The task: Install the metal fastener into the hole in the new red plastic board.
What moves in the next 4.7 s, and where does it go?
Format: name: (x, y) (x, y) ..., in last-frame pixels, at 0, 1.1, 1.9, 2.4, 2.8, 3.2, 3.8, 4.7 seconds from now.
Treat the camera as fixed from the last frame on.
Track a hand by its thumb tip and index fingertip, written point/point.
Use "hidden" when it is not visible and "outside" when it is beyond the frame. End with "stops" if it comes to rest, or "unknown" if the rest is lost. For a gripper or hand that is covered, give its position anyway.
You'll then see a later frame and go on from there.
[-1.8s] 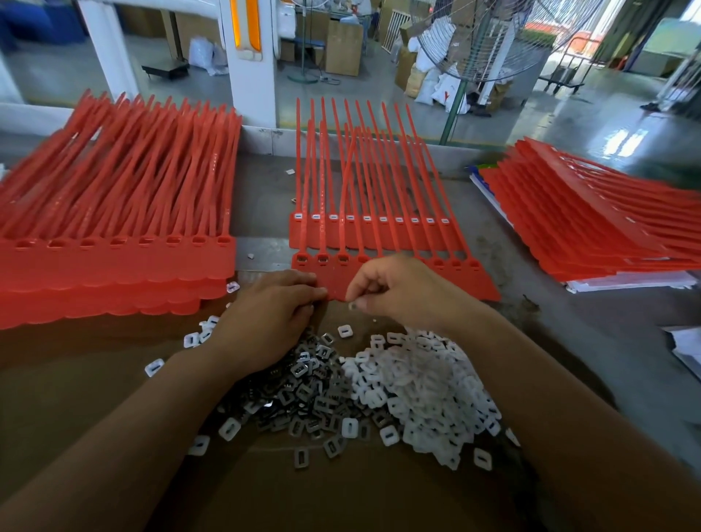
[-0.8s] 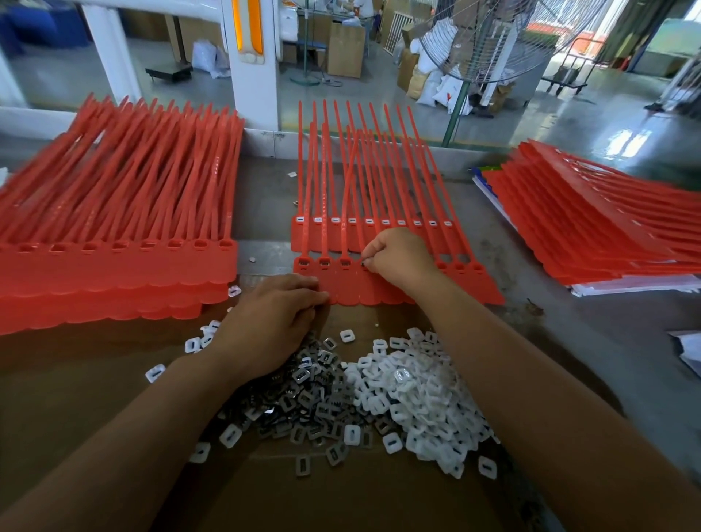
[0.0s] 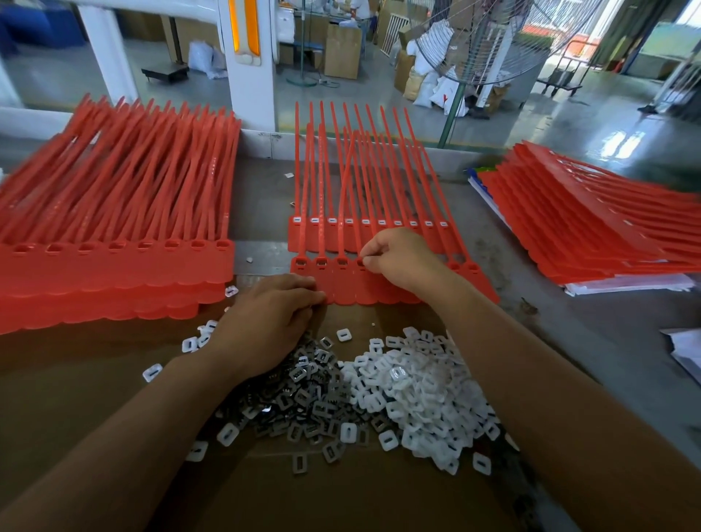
metal fastener: hidden (332, 319) (396, 255) (382, 261) stops
right hand: (363, 257)/(354, 256) (329, 320)/(329, 318) (395, 255)/(393, 253) (386, 257)/(378, 255) (382, 259)/(374, 261) (383, 261)/(380, 259) (388, 252)/(383, 255) (321, 326)/(314, 319)

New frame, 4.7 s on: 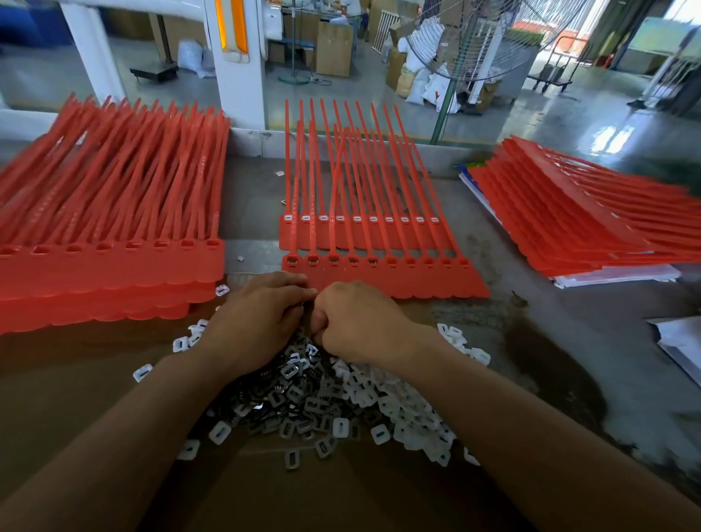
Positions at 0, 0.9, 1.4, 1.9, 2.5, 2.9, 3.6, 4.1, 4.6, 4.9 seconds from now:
metal fastener: hidden hidden hidden hidden hidden (311, 350) (317, 334) (330, 317) (412, 251) (410, 256)
right hand: (314, 322)/(307, 316) (398, 249)/(391, 244) (392, 258)/(382, 257) (392, 261)/(385, 254) (365, 265)/(362, 258) (309, 346)/(302, 343) (324, 328)/(301, 327) (323, 314)/(325, 319) (406, 252)/(403, 245) (407, 257)/(403, 248)

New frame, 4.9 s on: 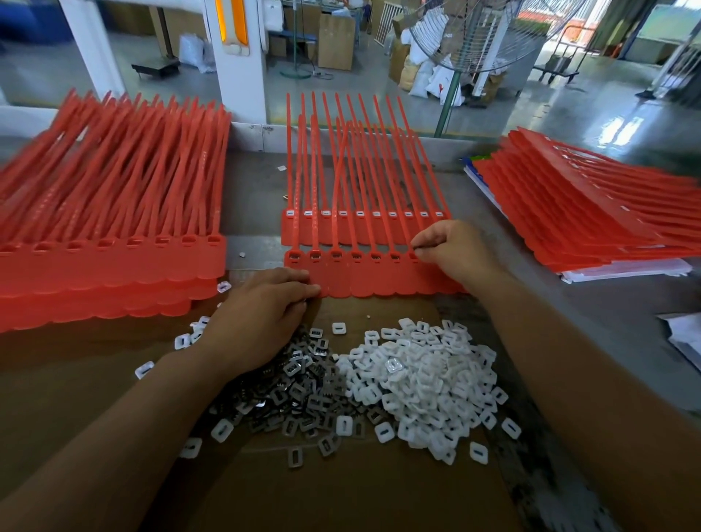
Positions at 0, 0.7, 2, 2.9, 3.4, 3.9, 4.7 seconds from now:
metal fastener: hidden hidden hidden hidden (312, 331) (370, 291) (438, 244)
right hand: (411, 253)/(407, 244) (418, 251)/(414, 248) (419, 249)/(408, 254) (401, 239)/(401, 244) (313, 321)/(303, 320) (310, 313)/(305, 310) (442, 241)/(431, 243)

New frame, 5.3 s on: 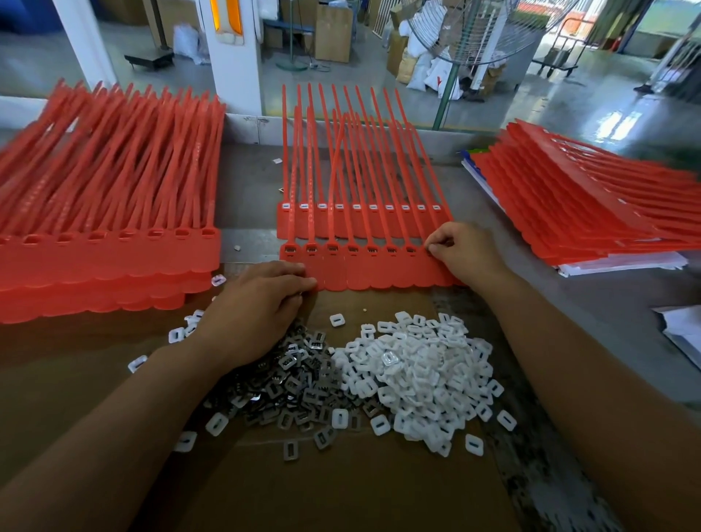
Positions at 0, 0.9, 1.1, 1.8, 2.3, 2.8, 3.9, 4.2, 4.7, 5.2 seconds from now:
metal fastener: hidden hidden hidden (317, 336) (423, 248) (449, 248) stops
right hand: (428, 243)/(422, 245) (421, 232)/(418, 228) (365, 261)/(359, 259) (317, 329)/(306, 329) (425, 248)/(415, 242) (453, 246)/(444, 241) (449, 246)/(444, 239) (447, 238)/(441, 235) (323, 320)/(318, 324) (309, 330)/(300, 333)

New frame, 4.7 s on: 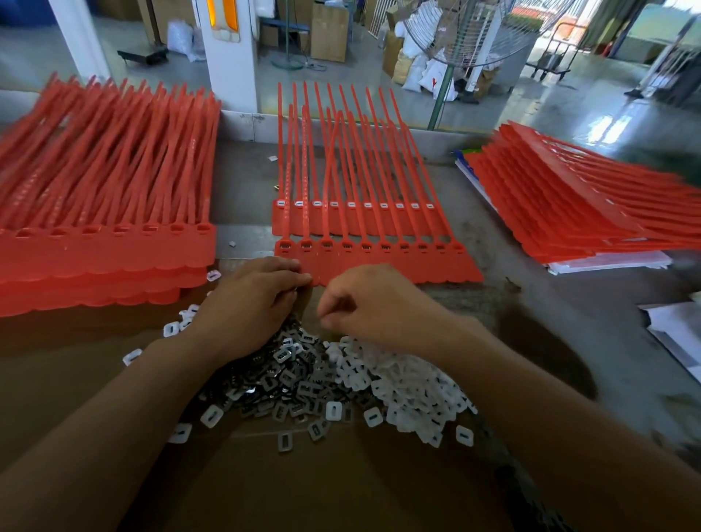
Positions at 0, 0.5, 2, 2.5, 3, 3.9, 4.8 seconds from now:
metal fastener: hidden (302, 333) (458, 245) (455, 247) (456, 246) hidden (454, 248)
right hand: (316, 316)/(311, 319) (302, 326)/(293, 329) (455, 247)/(450, 243) (452, 248)/(451, 241) (452, 244)/(452, 240) (458, 239)/(455, 231) (321, 312)/(307, 312)

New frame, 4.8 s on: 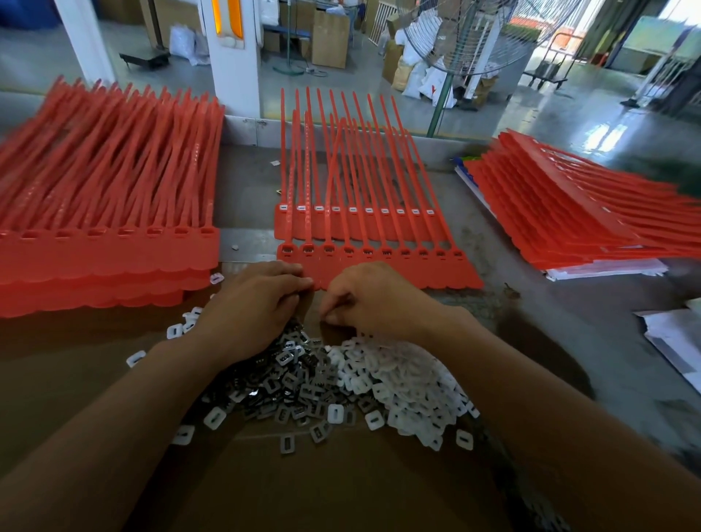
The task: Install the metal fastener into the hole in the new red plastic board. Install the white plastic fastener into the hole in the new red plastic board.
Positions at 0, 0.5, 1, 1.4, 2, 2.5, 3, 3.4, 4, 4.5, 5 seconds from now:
white plastic fastener: (325, 319) (314, 260) (291, 249) stops
white plastic fastener: (362, 327) (362, 327) (362, 327) (362, 327) (362, 327) (362, 327) (362, 327) (362, 327) (356, 301) (340, 250) (308, 246)
right hand: (325, 315)/(311, 314) (312, 257)/(303, 253) (286, 246)/(280, 242) (288, 244)/(278, 242) (286, 239)/(291, 231) (294, 237)/(292, 233) (310, 239)/(302, 236) (347, 314)/(342, 309) (346, 293)/(348, 296) (332, 254)/(326, 249) (306, 243)/(303, 241)

